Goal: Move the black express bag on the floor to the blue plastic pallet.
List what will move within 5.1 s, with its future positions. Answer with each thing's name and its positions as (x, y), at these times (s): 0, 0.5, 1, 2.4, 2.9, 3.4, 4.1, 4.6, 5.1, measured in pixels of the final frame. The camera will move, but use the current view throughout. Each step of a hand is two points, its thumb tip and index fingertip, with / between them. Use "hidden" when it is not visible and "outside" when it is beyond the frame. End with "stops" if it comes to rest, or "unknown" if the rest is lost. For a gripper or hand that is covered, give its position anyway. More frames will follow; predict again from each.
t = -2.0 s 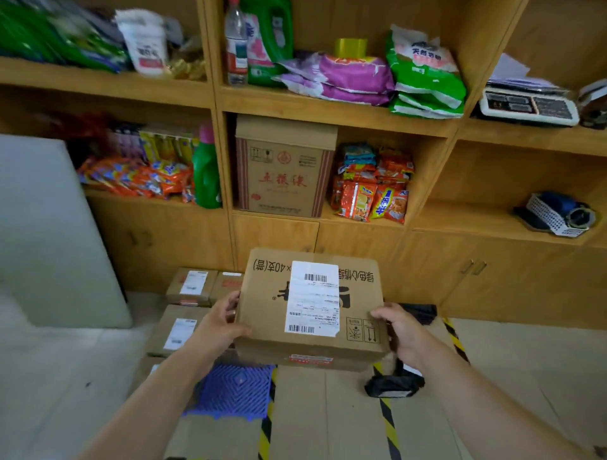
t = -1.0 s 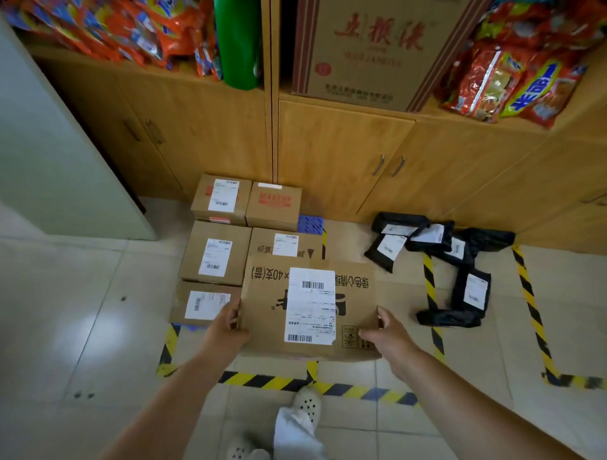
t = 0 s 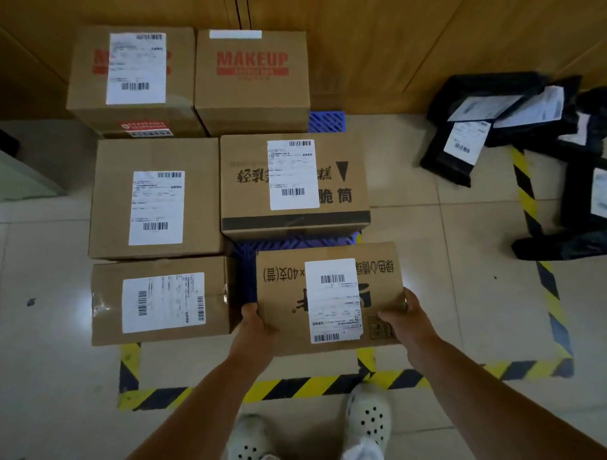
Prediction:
cardboard box with green Chinese print and shipping label: (330, 299) (332, 300) (367, 351) (308, 285) (300, 278) stops
left hand: (274, 330)/(264, 309) (321, 276)/(325, 232) (344, 347)/(316, 311) (252, 320)/(232, 297) (238, 320)/(225, 292) (261, 306)/(221, 263) (154, 248)/(105, 235) (212, 332)/(177, 263) (205, 342)/(209, 275)
right hand: (381, 316)/(390, 290) (355, 323)/(359, 331) (399, 329)/(414, 327) (324, 303)/(369, 253) (319, 296)/(357, 245) (324, 256)/(358, 198) (310, 238)/(331, 189) (274, 270)/(294, 209) (267, 271)/(284, 213)

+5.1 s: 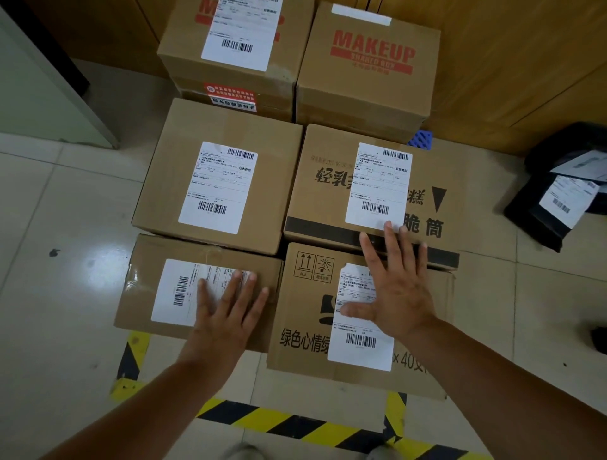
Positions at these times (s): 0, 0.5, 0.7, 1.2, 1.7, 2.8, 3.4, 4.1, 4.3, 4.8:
left hand: (232, 357)/(261, 283) (289, 360)/(322, 303) (292, 365)/(323, 304) (291, 371)/(320, 305) (343, 347)/(333, 256) unknown
right hand: (334, 301)/(365, 234) (337, 298)/(366, 230) (347, 289)/(383, 225) (388, 265)/(434, 220) (491, 291)/(548, 218) unknown

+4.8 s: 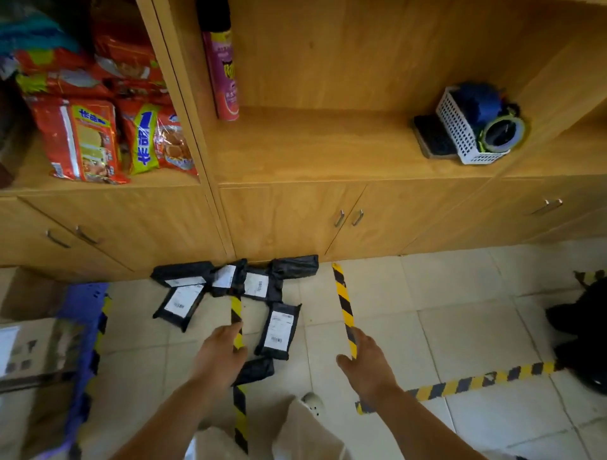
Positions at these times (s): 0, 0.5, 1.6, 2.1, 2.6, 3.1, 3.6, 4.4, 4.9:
black express bag with white label: (279, 330) (279, 330) (280, 325) (273, 305) (238, 298) (136, 383) outside hidden hidden
left hand: (244, 343)/(240, 317) (264, 330)/(260, 319) (267, 333)/(268, 320) (256, 312)/(254, 296) (218, 321)/(211, 280) (115, 444)/(79, 389) outside unknown
right hand: (339, 353)/(351, 325) (298, 337)/(304, 322) (282, 331)/(283, 322) (275, 309)/(281, 298) (240, 311)/(256, 295) (148, 389)/(165, 354) outside unknown

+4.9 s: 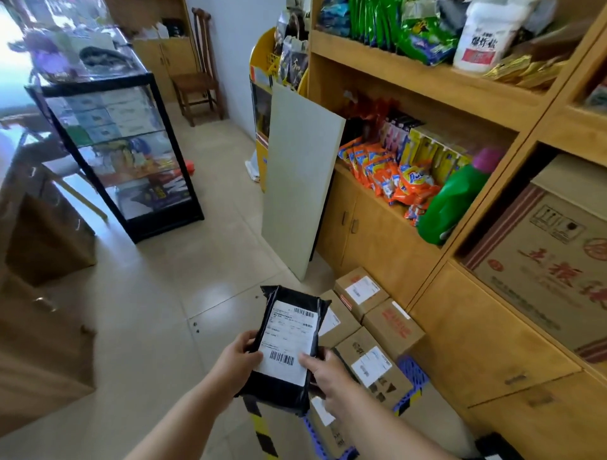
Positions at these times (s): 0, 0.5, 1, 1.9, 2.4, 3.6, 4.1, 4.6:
black express bag with white label: (286, 347) (308, 273) (305, 273) (320, 303) stops
left hand: (259, 356)/(264, 334) (283, 274)/(296, 263) (280, 263)/(300, 259) (302, 300)/(314, 298) (309, 303)/(319, 290) (317, 266)/(324, 263) (323, 232)/(335, 227) (316, 249)/(332, 244)
right hand: (297, 358)/(304, 353) (316, 287)/(324, 288) (305, 283)/(318, 296) (320, 310)/(326, 310) (321, 305)/(336, 300) (349, 300)/(362, 287) (353, 271)/(381, 258) (331, 333)/(374, 333)

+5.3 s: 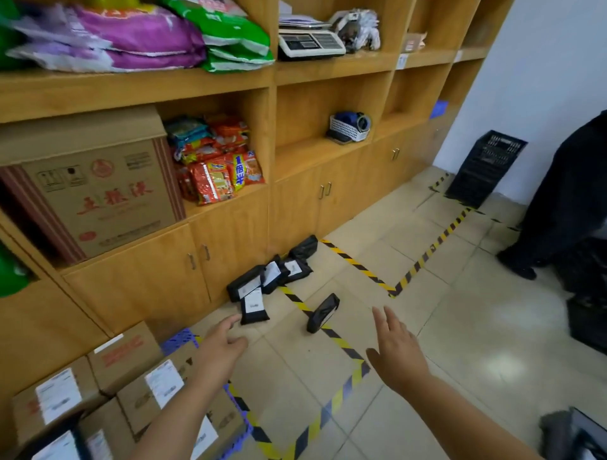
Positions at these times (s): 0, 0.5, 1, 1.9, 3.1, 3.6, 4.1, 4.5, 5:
black express bag with white label: (322, 313) (322, 313) (322, 313) (322, 313) (321, 309) (319, 268) (316, 214) (318, 198) (323, 189)
left hand: (244, 334)/(239, 311) (293, 273)/(286, 261) (311, 223)/(305, 215) (333, 247)/(324, 244) (315, 309)/(308, 301) (325, 266)/(308, 261) (333, 221)/(312, 212) (328, 195)/(313, 187) (341, 181)/(328, 187)
right hand: (366, 341)/(375, 301) (384, 277)/(389, 249) (380, 230)/(383, 212) (364, 239)/(353, 232) (333, 292)/(322, 289) (331, 249)/(322, 246) (334, 198)/(321, 192) (339, 182)/(323, 173) (347, 172)/(337, 153)

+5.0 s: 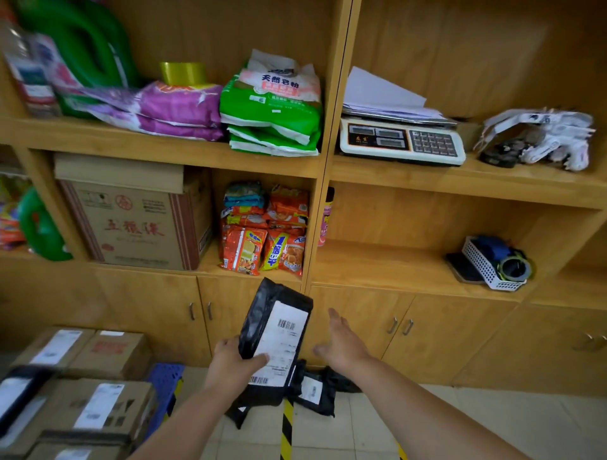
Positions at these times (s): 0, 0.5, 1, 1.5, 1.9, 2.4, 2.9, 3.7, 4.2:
black express bag with white label: (272, 343) (276, 408) outside outside outside outside outside outside (6, 401)
left hand: (273, 355)/(256, 348) (272, 417)/(270, 420) outside outside outside outside outside outside outside
right hand: (311, 345)/(330, 303) (299, 393)/(298, 383) (194, 445)/(210, 364) outside outside outside outside outside outside/(12, 405)

